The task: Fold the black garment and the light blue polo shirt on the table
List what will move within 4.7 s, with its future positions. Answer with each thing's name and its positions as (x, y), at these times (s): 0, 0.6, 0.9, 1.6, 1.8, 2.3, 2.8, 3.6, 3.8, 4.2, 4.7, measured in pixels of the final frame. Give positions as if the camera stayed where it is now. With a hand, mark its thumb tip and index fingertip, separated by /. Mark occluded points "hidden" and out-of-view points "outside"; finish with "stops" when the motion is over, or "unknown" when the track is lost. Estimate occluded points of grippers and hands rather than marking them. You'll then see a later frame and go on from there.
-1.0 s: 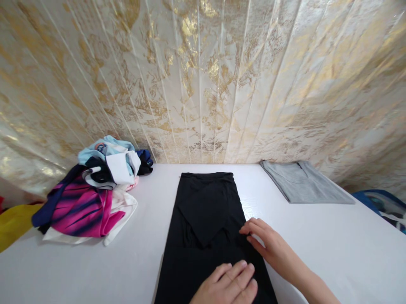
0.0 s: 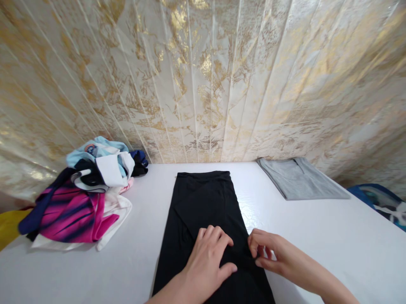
black shirt: (206, 225) (206, 223) (206, 224) (208, 216) (208, 211) (205, 207) (204, 209) (204, 212) (203, 212) (203, 218) (203, 219)
left hand: (236, 270)/(233, 250) (240, 267)/(234, 260) (234, 261)/(233, 250) (215, 240)/(224, 250) (218, 238)/(226, 244) (220, 241)/(224, 250) (226, 243)/(228, 246) (233, 242)/(229, 248) (228, 242)/(224, 248) (233, 262)/(233, 265) (233, 271)/(229, 267)
right hand: (263, 263)/(257, 261) (262, 262)/(262, 262) (258, 248)/(250, 242) (262, 256)/(250, 247) (257, 260)/(246, 254) (249, 246)/(240, 243) (237, 283)/(250, 295) (239, 232)/(228, 222) (240, 229)/(227, 216) (240, 225)/(227, 212) (240, 225)/(227, 211)

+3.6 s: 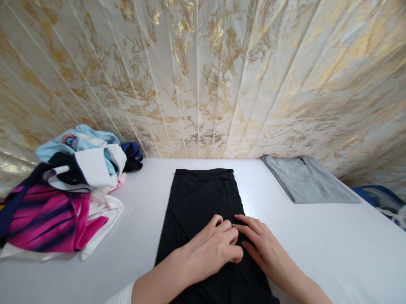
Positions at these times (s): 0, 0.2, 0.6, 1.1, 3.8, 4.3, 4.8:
black shirt: (206, 216) (204, 216) (204, 224) (204, 225) (206, 230) stops
left hand: (239, 255)/(234, 261) (234, 254)/(229, 261) (239, 279)/(239, 283) (240, 291)/(235, 286) outside/(260, 288) unknown
right hand: (245, 240)/(231, 228) (244, 236)/(231, 220) (245, 232)/(230, 217) (245, 232)/(230, 215) (231, 243)/(230, 248) (235, 238)/(230, 245) (229, 237)/(227, 242)

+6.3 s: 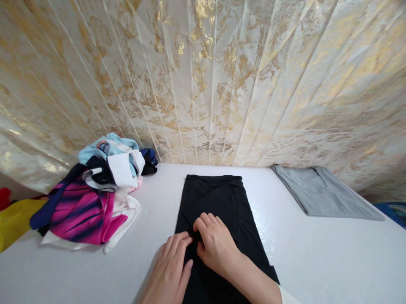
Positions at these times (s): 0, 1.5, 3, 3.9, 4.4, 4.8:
black shirt: (225, 224) (213, 238) (218, 209) (216, 241) (216, 237) (220, 236)
left hand: (188, 257)/(193, 243) (196, 232)/(205, 229) (197, 214)/(205, 215) (188, 250)/(211, 238) (196, 243)/(200, 221) (204, 243)/(211, 232)
right hand: (203, 241)/(196, 234) (216, 227)/(204, 208) (208, 235)/(206, 219) (219, 233)/(204, 213) (226, 229)/(211, 210) (253, 234)/(242, 228)

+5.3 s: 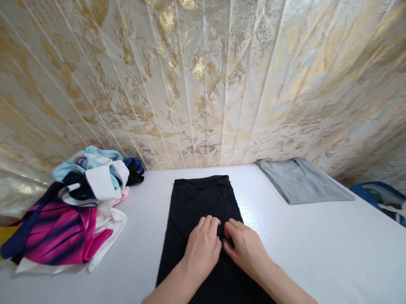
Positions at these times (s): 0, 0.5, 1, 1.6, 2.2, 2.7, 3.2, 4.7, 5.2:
black shirt: (206, 215) (203, 212) (203, 215) (204, 215) (203, 215) (203, 216) (204, 222) (204, 226) (207, 231)
left hand: (213, 237)/(221, 231) (217, 235)/(220, 227) (220, 234)/(220, 229) (215, 236)/(220, 237) (219, 232)/(220, 233) (214, 236)/(221, 239) (213, 248)/(229, 242) (220, 282)/(219, 241) (199, 234)/(200, 212)
right hand: (228, 239)/(227, 240) (233, 233)/(233, 239) (238, 240)/(230, 244) (231, 239)/(225, 229) (231, 240)/(225, 230) (232, 238)/(226, 237) (237, 238)/(228, 235) (229, 232)/(220, 235) (219, 248)/(211, 221)

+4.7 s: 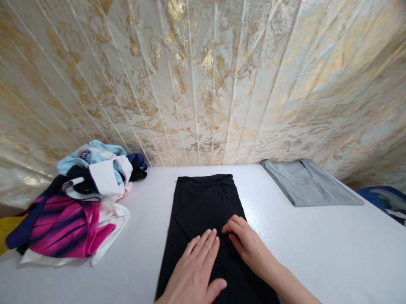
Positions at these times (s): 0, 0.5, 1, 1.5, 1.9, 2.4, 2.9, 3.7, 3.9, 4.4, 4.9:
black shirt: (207, 225) (211, 230) (211, 230) (202, 214) (201, 212) (210, 212) (210, 209) (203, 209) (202, 210) (199, 209) (206, 211)
left hand: (223, 283)/(223, 241) (203, 233)/(204, 210) (242, 223)/(238, 201) unknown
right hand: (233, 233)/(223, 235) (223, 247)/(215, 220) (240, 175)/(228, 175) (232, 171)/(227, 176) (222, 172)/(216, 172) (179, 176)/(180, 178) (222, 165)/(220, 166) (230, 173)/(229, 175) (230, 174)/(229, 175) (231, 175)/(228, 178) (219, 174)/(219, 174)

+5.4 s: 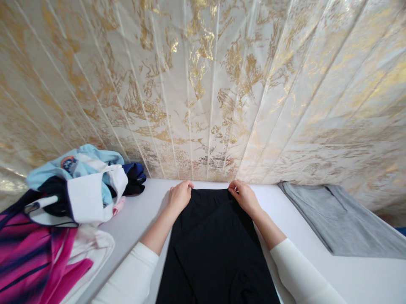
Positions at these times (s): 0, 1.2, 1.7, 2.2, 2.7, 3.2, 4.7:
black shirt: (214, 243) hidden outside (214, 241) (212, 233) (216, 254) (222, 250)

